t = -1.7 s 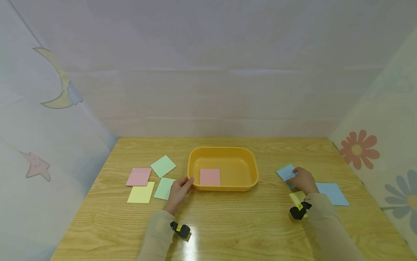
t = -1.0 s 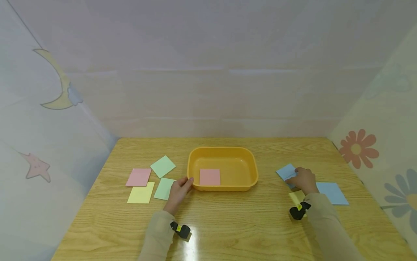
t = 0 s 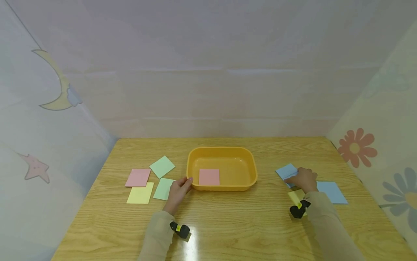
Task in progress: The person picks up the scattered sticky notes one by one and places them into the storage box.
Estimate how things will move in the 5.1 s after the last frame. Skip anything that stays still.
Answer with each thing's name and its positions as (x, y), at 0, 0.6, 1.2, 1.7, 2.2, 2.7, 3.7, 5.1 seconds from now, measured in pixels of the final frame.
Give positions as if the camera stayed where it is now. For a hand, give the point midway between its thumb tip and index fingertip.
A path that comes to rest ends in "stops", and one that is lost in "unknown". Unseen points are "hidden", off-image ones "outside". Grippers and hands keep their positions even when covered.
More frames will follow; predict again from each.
right hand: (297, 179) (298, 176) (302, 174) (303, 173) (302, 172) (300, 172) (299, 169) (298, 166)

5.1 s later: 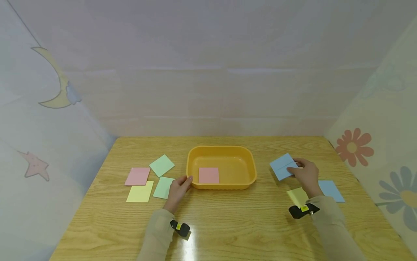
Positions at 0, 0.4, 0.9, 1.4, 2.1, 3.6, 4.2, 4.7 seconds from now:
blue sticky note pad: (283, 167) (282, 165) (279, 164) (276, 162) (272, 162) (261, 163) (255, 162) (247, 164)
right hand: (296, 165) (295, 163) (292, 161) (288, 160) (284, 160) (272, 160) (265, 158) (257, 159)

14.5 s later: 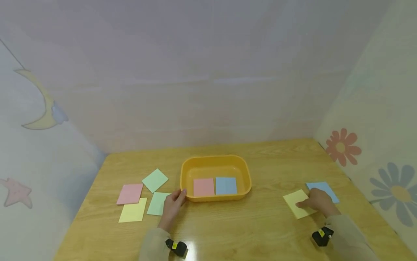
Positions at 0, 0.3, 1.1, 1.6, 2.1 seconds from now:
yellow sticky note pad: (300, 204) (300, 203) (302, 200) (305, 195) (306, 190)
right hand: (309, 205) (309, 205) (315, 199) (315, 194) (317, 188)

